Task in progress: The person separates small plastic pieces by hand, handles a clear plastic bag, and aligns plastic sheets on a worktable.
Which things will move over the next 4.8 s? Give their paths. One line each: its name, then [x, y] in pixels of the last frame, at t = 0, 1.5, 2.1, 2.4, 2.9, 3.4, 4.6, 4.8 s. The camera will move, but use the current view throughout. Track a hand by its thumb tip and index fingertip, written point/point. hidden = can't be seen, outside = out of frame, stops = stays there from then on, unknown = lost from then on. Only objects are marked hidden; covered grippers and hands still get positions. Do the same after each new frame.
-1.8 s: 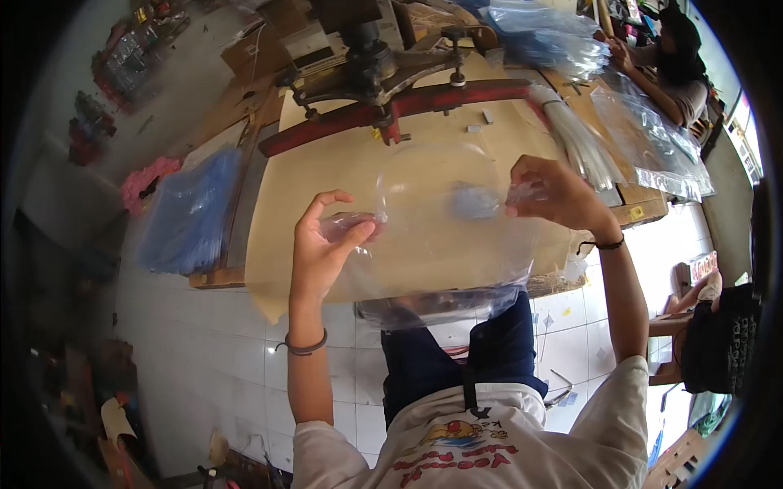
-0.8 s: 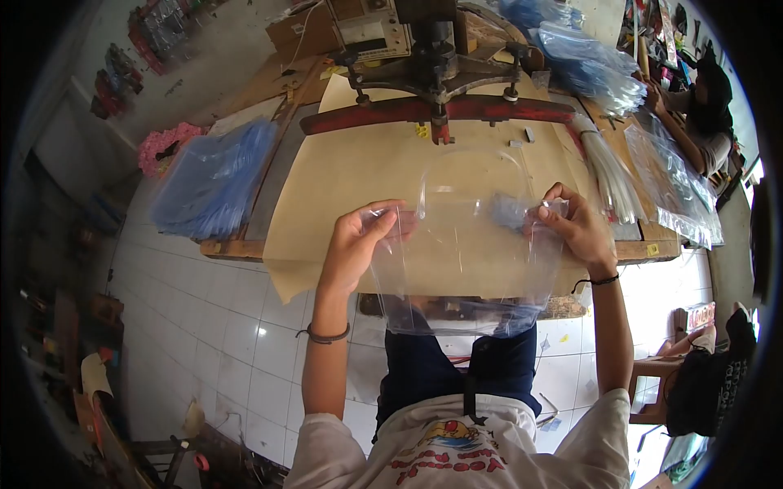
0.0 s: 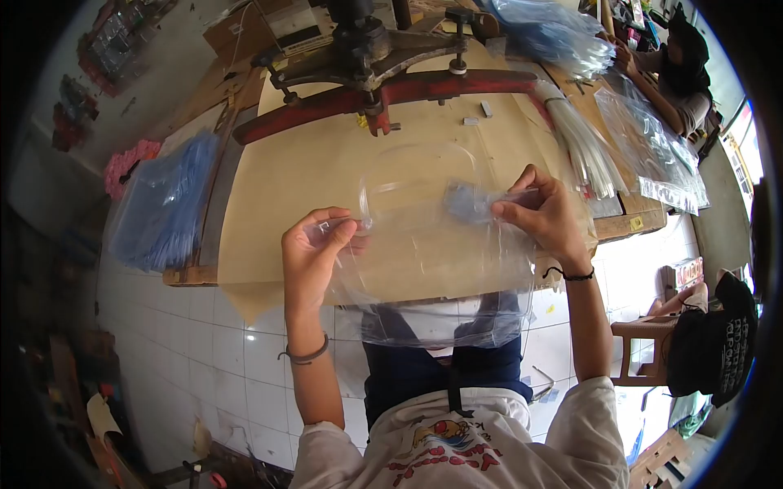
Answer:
clear plastic bag with handle: [438, 271] [441, 269] [439, 266] [439, 265] [564, 267] hidden [642, 147] [642, 147]
stack of small bluish plastic pieces: [467, 203] [467, 203] [467, 203] [467, 203] [467, 203] [467, 203] [465, 203] [467, 187]
left hand: [352, 223]/[349, 213] [339, 223]/[349, 211] [335, 223]/[347, 216] [332, 221]/[347, 215] [298, 253]/[303, 239] [352, 263]/[333, 222] [436, 241]/[448, 175] [436, 248]/[447, 174]
right hand: [497, 208]/[512, 199] [502, 201]/[521, 189] [503, 205]/[522, 189] [504, 204]/[523, 189] [660, 247]/[667, 226] unknown

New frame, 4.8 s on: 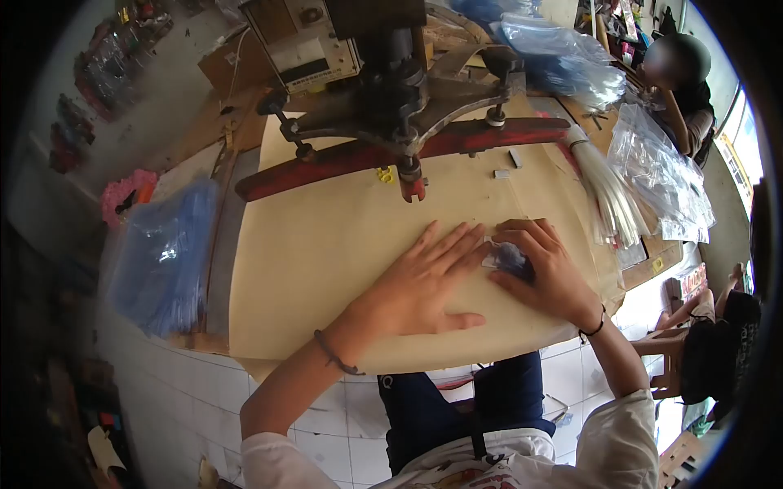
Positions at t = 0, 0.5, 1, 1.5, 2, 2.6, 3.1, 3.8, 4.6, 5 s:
stack of small bluish plastic pieces: [509, 258] [518, 256] [501, 242] stops
left hand: [475, 322]/[486, 241] [486, 326]/[493, 261] [481, 316]/[462, 277] [478, 309]/[455, 290] [484, 314]/[462, 296] [477, 301]/[457, 299] [474, 299]/[463, 294] [473, 299]/[463, 295] [470, 297]/[457, 299] [470, 297]/[456, 300]
right hand: [500, 275]/[500, 240] [503, 269]/[504, 228] [476, 264]/[460, 241] [469, 273]/[460, 245] [471, 275]/[463, 251] [472, 276]/[471, 258] [474, 275]/[466, 251] [475, 274]/[462, 250] [471, 273]/[461, 256] [470, 275]/[458, 249]

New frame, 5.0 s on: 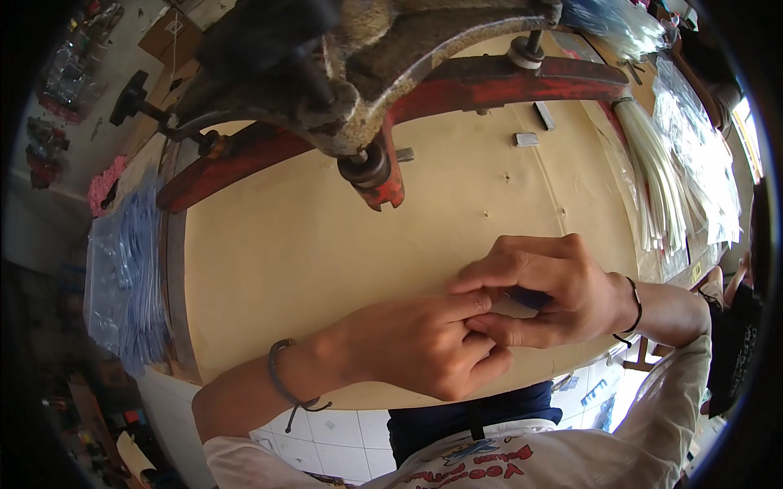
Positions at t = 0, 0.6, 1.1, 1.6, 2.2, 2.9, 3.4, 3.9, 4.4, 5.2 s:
left hand: [477, 342]/[457, 348] [483, 335]/[470, 337] [474, 332]/[466, 337] [502, 354]/[456, 341] [490, 353]/[447, 345] [492, 354]/[460, 329] [483, 354]/[455, 337] [486, 353]/[450, 350] [479, 349]/[452, 350] [490, 365]/[449, 357]
right hand: [478, 327]/[461, 294] [479, 324]/[467, 298] [475, 322]/[456, 296] [487, 324]/[476, 284] [482, 318]/[478, 290] [499, 312]/[486, 285] [502, 319]/[490, 310] [492, 323]/[486, 305] [491, 321]/[484, 302] [500, 329]/[484, 309]

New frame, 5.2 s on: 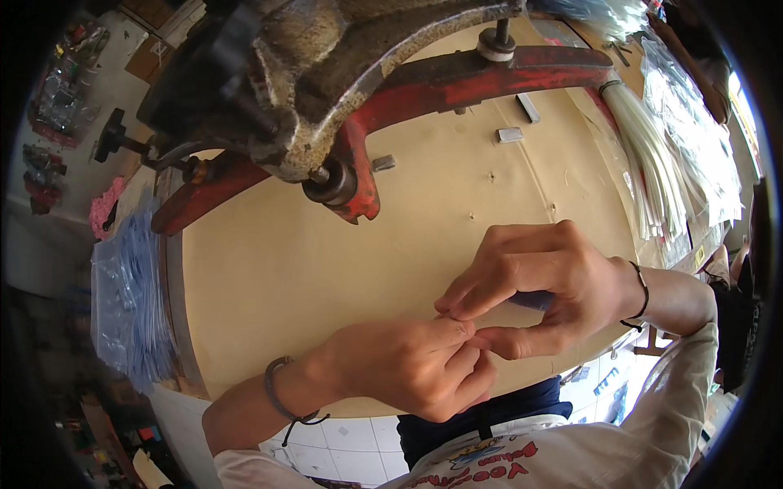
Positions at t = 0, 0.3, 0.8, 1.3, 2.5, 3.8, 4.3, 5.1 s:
left hand: [483, 370]/[440, 363] [487, 378]/[439, 359] [490, 378]/[438, 361] [486, 380]/[435, 362] [465, 350]/[446, 358] [468, 353]/[452, 356] [493, 373]/[444, 361] [492, 374]/[452, 354]
right hand: [487, 336]/[466, 317] [493, 343]/[475, 327] [493, 345]/[479, 333] [493, 347]/[483, 334] [494, 339]/[483, 331] stops

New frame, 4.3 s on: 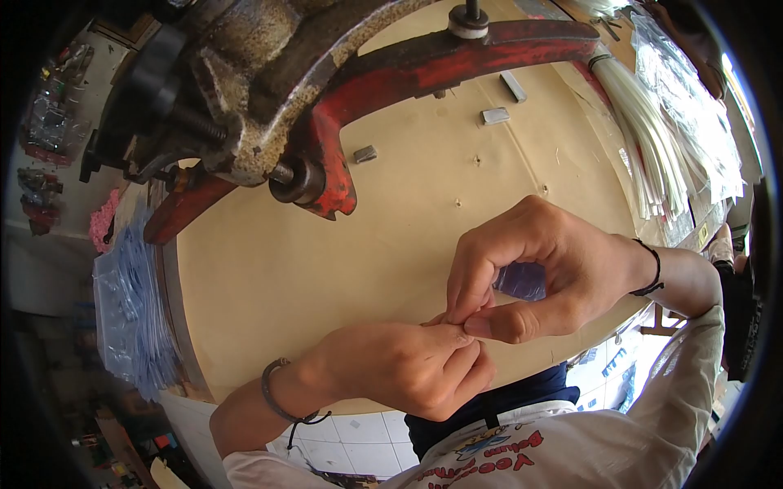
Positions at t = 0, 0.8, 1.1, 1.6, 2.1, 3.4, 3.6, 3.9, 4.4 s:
left hand: [488, 366]/[437, 355] [488, 366]/[445, 348] [488, 365]/[447, 348] [488, 361]/[444, 346] [486, 361]/[445, 345] [498, 397]/[440, 375] [498, 401]/[439, 380] [499, 399]/[439, 381] [494, 374]/[434, 369]
right hand: [483, 329]/[470, 320] [473, 341]/[472, 320] [473, 335]/[469, 315] [476, 328]/[469, 317] [478, 327]/[469, 315] [467, 340]/[451, 303] [471, 341]/[451, 310] [471, 343]/[452, 316] [476, 348]/[454, 322]

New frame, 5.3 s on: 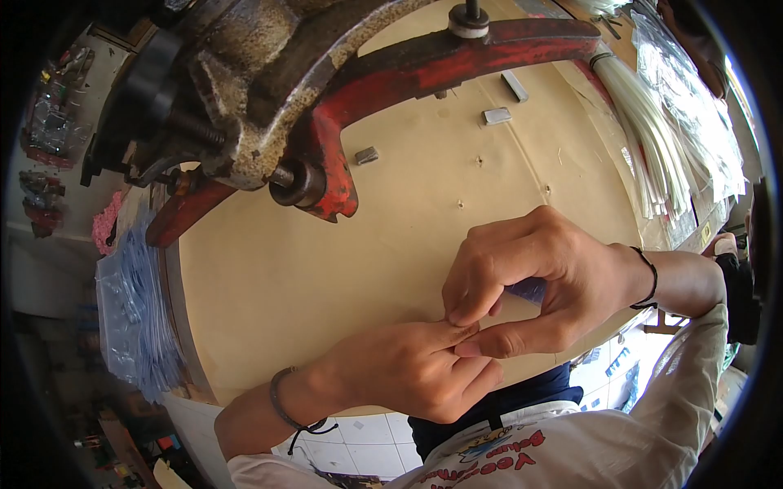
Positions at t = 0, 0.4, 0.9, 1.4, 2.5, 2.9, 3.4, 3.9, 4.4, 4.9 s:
stack of small bluish plastic pieces: [526, 289] [526, 289] [526, 289] [526, 289] [526, 289] [537, 304] [517, 299] [532, 294] [536, 303] [557, 318]
left hand: [472, 357]/[448, 358] [488, 362]/[445, 359] [493, 376]/[444, 359] [488, 380]/[443, 361] [477, 393]/[479, 354] [477, 452]/[484, 425] [495, 358]/[460, 278] [516, 321]/[515, 250] [513, 319]/[528, 252] [511, 305]/[560, 266]
right hand: [475, 346]/[479, 327] [480, 342]/[476, 320] [480, 334]/[469, 311] [478, 340]/[474, 316] outside [542, 333]/[561, 253] [536, 321]/[530, 259] [539, 329]/[540, 257] [542, 338]/[541, 269] [547, 337]/[543, 286]

